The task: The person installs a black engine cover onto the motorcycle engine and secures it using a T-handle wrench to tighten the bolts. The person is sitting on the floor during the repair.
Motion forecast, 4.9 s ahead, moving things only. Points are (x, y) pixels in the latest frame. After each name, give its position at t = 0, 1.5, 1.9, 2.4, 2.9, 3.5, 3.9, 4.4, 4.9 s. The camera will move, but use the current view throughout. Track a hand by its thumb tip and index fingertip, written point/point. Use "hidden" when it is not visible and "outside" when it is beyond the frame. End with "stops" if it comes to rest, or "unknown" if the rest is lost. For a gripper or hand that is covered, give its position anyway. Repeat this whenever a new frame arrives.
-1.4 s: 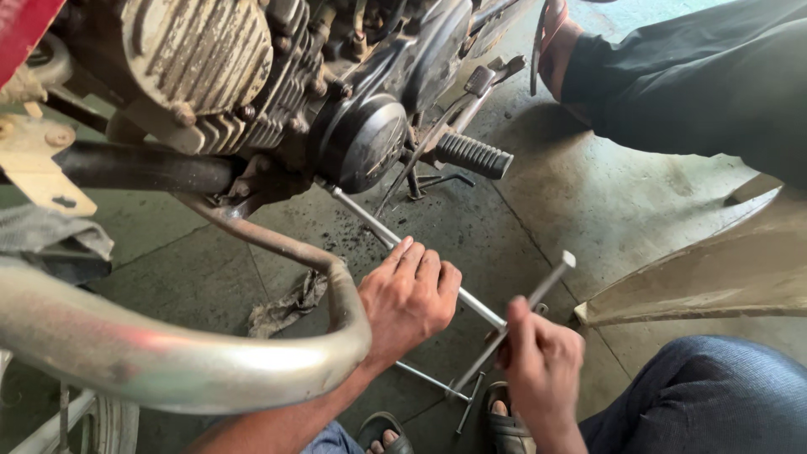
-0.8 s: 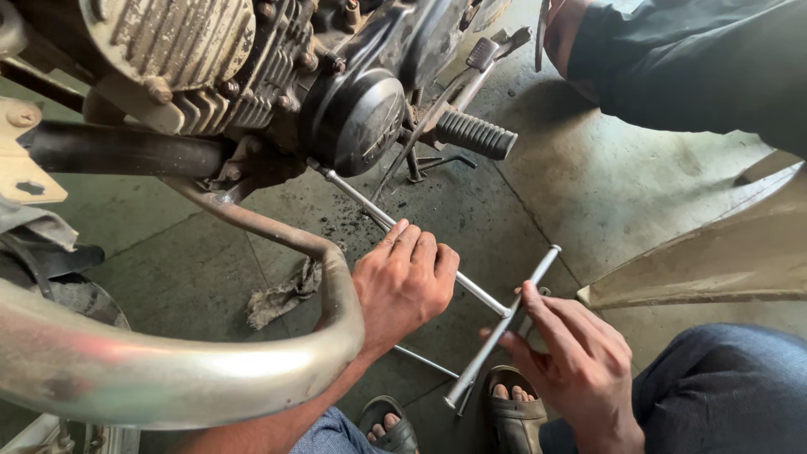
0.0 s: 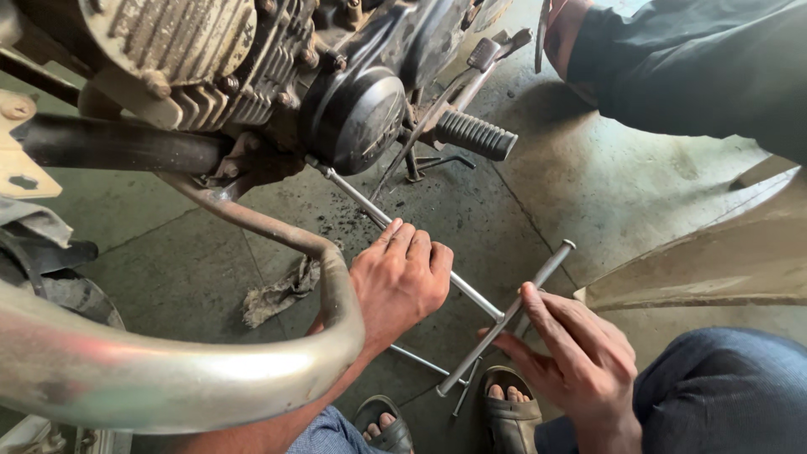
large silver T-handle wrench: (421, 252) (411, 236) (409, 237) (410, 238) (407, 236) (412, 225) (420, 231) (415, 224) (426, 238)
left hand: (423, 255)/(425, 253) (424, 250)/(424, 235) (419, 248)/(417, 235) (421, 248)/(414, 235) (414, 245)/(412, 233) (415, 238)/(414, 236) (420, 244)/(420, 234) (420, 245)/(421, 237) (440, 246)/(435, 244)
right hand: (498, 324)/(528, 280) (478, 268)/(462, 274) (479, 302)/(455, 256) (469, 293)/(445, 257) (465, 286)/(444, 255) (488, 252)/(469, 244) (474, 260)/(469, 247) (455, 271)/(455, 242) (486, 288)/(479, 250)

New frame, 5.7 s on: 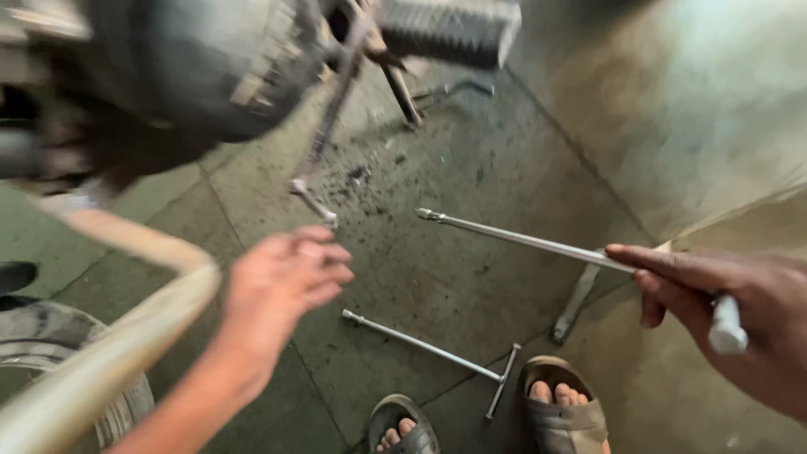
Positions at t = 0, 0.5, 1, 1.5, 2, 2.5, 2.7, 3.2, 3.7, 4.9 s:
large silver T-handle wrench: (586, 256) (489, 235) (443, 201) (450, 182) (454, 202) (435, 220) (442, 218) (432, 236) (427, 212) (417, 213)
left hand: (314, 247)/(331, 236) (286, 152)/(311, 140) (312, 146)/(330, 121) (309, 147)/(322, 120) (318, 154)/(332, 131) (396, 232)/(400, 200) (399, 219)/(406, 214) (391, 211)/(400, 211) (379, 199)/(391, 199) (373, 186)/(380, 186)
right hand: (644, 277)/(620, 249) (546, 263)/(536, 234) (492, 232)/(492, 211) (500, 213)/(497, 189) (512, 250)/(493, 198) (514, 219)/(455, 222) (551, 207)/(532, 188) (515, 285)/(518, 297) (520, 258)/(533, 241) (510, 262)/(513, 269)

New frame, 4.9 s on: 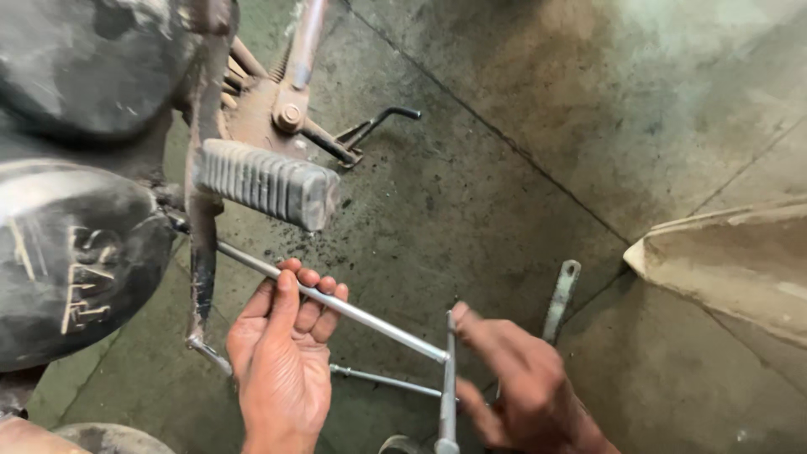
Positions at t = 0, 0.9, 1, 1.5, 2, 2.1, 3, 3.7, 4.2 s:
large silver T-handle wrench: (334, 304) (329, 295) (328, 295) (323, 292) (322, 294) (318, 292) (318, 292) (326, 292) (326, 296)
left hand: (282, 281)/(295, 272) (279, 276)/(293, 264) (286, 280)/(301, 267) (344, 301)/(354, 289) (331, 299)/(339, 289) (328, 297)/(337, 286) (322, 294)/(333, 283) (318, 289)/(330, 279) (310, 287)/(320, 277)
right hand: (449, 344)/(463, 339) (436, 354)/(448, 331) (439, 354)/(443, 354) (452, 341)/(458, 322) (450, 318)/(444, 381) (449, 316)/(445, 389) (454, 333)/(452, 403) (457, 317)/(459, 392) (448, 355)/(445, 368)

